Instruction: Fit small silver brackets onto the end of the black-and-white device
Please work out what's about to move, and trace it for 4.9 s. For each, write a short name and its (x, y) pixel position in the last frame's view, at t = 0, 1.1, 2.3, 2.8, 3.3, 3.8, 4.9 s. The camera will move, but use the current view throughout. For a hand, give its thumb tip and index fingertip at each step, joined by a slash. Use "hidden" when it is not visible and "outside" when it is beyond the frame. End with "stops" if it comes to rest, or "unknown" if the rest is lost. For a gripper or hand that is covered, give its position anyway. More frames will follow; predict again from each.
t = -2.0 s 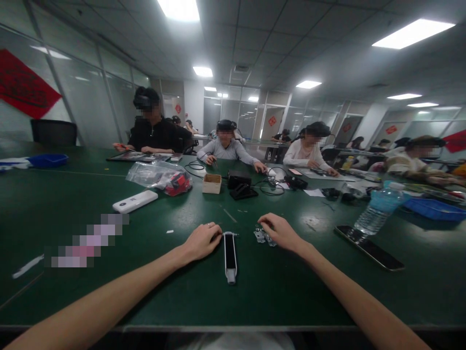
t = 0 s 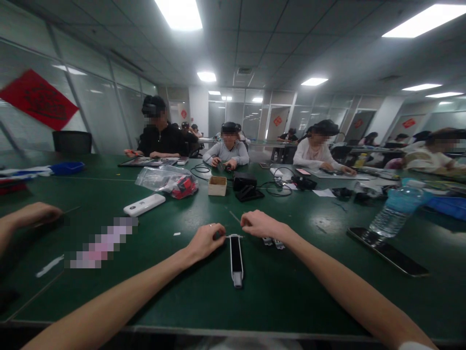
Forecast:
small silver metal part: hidden hidden (264, 224) (261, 226) (239, 237) stops
right hand: (245, 229)/(242, 229) (245, 240)/(243, 242) (268, 226)/(266, 225) (266, 228)/(264, 229) (245, 239)/(241, 238) (244, 240)/(240, 238) (239, 241)/(235, 236)

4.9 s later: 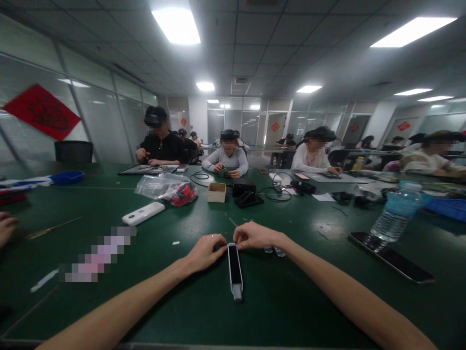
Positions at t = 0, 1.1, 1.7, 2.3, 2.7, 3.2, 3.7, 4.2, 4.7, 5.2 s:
small silver metal part: hidden hidden hidden hidden hidden (268, 234) (265, 234) (249, 234) (240, 244) (241, 244)
right hand: (239, 249)/(235, 244) (242, 250)/(236, 246) (237, 249)/(235, 246) (256, 231)/(253, 231) (273, 239)/(268, 237) (274, 237)/(271, 236) (271, 238)/(268, 238) (257, 238)/(252, 238) (248, 246)/(241, 246) (244, 249)/(241, 246)

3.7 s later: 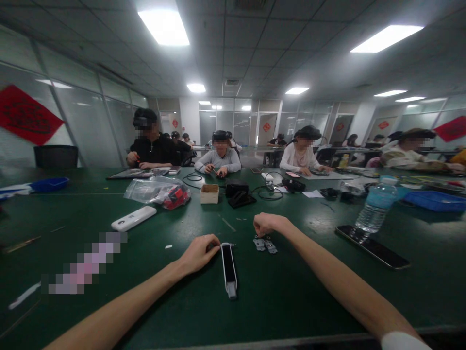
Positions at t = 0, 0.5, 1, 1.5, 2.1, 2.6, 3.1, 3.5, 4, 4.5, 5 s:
small silver metal part: (258, 233) (242, 234) (233, 244) (234, 245) (233, 245) (231, 246) stops
right hand: (263, 237)/(260, 237) (249, 238)/(245, 238) (241, 246)/(234, 246) (237, 249)/(235, 246) (237, 248)/(234, 247) (234, 247)/(232, 247) (233, 249)/(233, 246) (234, 249)/(233, 247) (234, 250)/(232, 245) stops

